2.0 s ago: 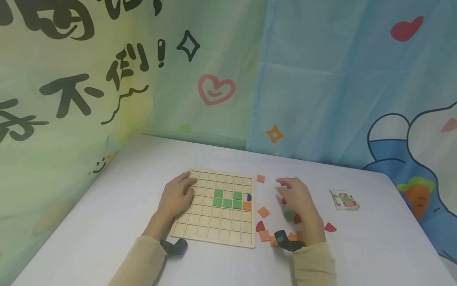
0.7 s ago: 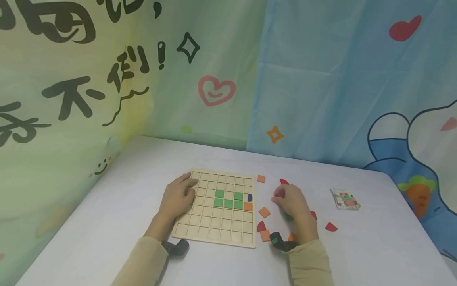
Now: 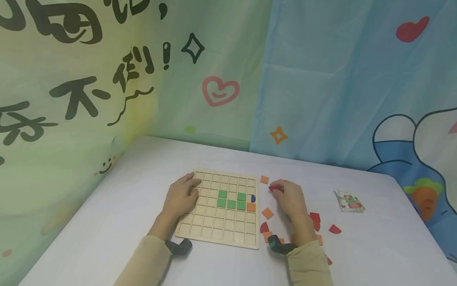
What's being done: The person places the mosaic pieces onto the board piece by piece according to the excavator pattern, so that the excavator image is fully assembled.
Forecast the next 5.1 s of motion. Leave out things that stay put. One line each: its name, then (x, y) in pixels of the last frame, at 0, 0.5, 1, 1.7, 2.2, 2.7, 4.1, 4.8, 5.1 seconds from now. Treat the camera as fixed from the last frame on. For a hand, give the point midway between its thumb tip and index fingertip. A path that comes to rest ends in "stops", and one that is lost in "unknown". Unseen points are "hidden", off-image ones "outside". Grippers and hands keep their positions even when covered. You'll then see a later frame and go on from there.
red quarter-circle tile: (273, 188) (236, 191) (231, 196) stops
right hand: (276, 186) (242, 189) (237, 192) (238, 191) (238, 192) (238, 194) (277, 181) (281, 180) (285, 183)

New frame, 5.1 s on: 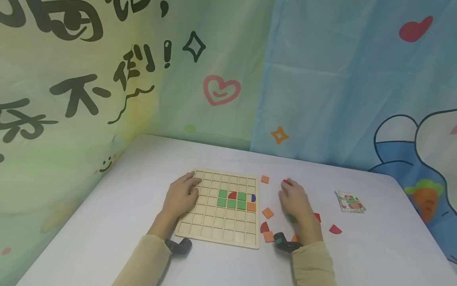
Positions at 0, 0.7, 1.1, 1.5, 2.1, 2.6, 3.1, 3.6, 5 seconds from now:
red quarter-circle tile: (287, 182) (275, 188) (273, 190) (265, 185) (248, 185) (231, 186) (225, 187) stops
right hand: (286, 183) (277, 186) (275, 188) (266, 183) (251, 181) (238, 182) (232, 182) (232, 182) (252, 181)

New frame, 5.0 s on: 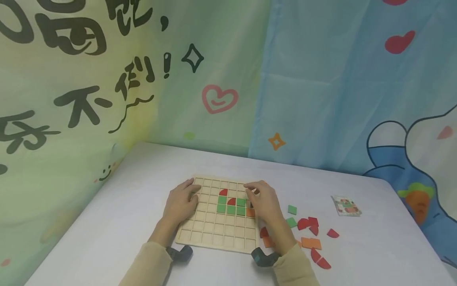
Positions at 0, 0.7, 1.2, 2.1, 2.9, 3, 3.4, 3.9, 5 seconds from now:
red quarter-circle tile: (224, 192) (224, 192) (224, 192) (224, 192) (224, 192) (224, 192) (223, 192) (222, 193) (260, 201)
right hand: (250, 186) (265, 187) (272, 189) (266, 188) (235, 189) (235, 189) (231, 189) (227, 191) (263, 198)

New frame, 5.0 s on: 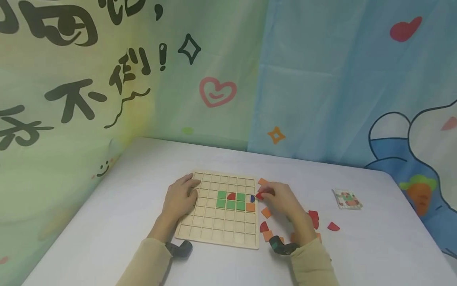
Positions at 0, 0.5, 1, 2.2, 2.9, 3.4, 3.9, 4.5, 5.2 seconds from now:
red quarter-circle tile: (260, 195) (222, 211) stops
orange square tile: (262, 182) (262, 182) (262, 182) (261, 182) (262, 187) (261, 187) (233, 209) (230, 214) (229, 214)
right hand: (263, 193) (229, 206) (225, 208) (267, 183) (267, 185) (263, 185) (240, 205) (237, 211) (236, 211)

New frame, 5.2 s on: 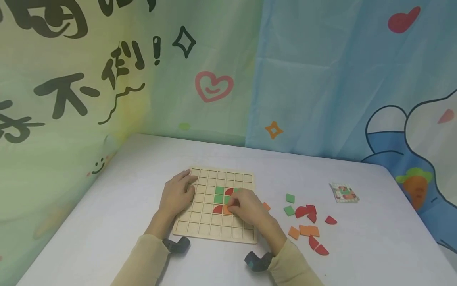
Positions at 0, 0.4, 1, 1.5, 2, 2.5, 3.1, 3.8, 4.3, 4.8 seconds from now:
orange square tile: (266, 207) (266, 207) (264, 207) (264, 207) (262, 203) (240, 208) (237, 210) stops
red quarter-circle tile: (261, 222) (261, 222) (261, 222) (261, 222) (261, 222) (261, 222) (261, 222) (261, 222) (261, 221) (264, 213)
right hand: (234, 207) (261, 196) (268, 205) (269, 205) (266, 200) (245, 204) (244, 207) (244, 207) (263, 211) (268, 208)

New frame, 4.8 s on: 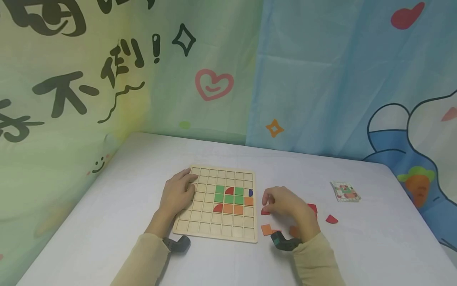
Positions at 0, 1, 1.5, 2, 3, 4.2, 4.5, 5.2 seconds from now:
red quarter-circle tile: (265, 212) (267, 201) (256, 201) (250, 208) stops
right hand: (268, 207) (267, 203) (258, 202) (251, 206) (251, 208) (253, 209) (253, 209) (293, 202)

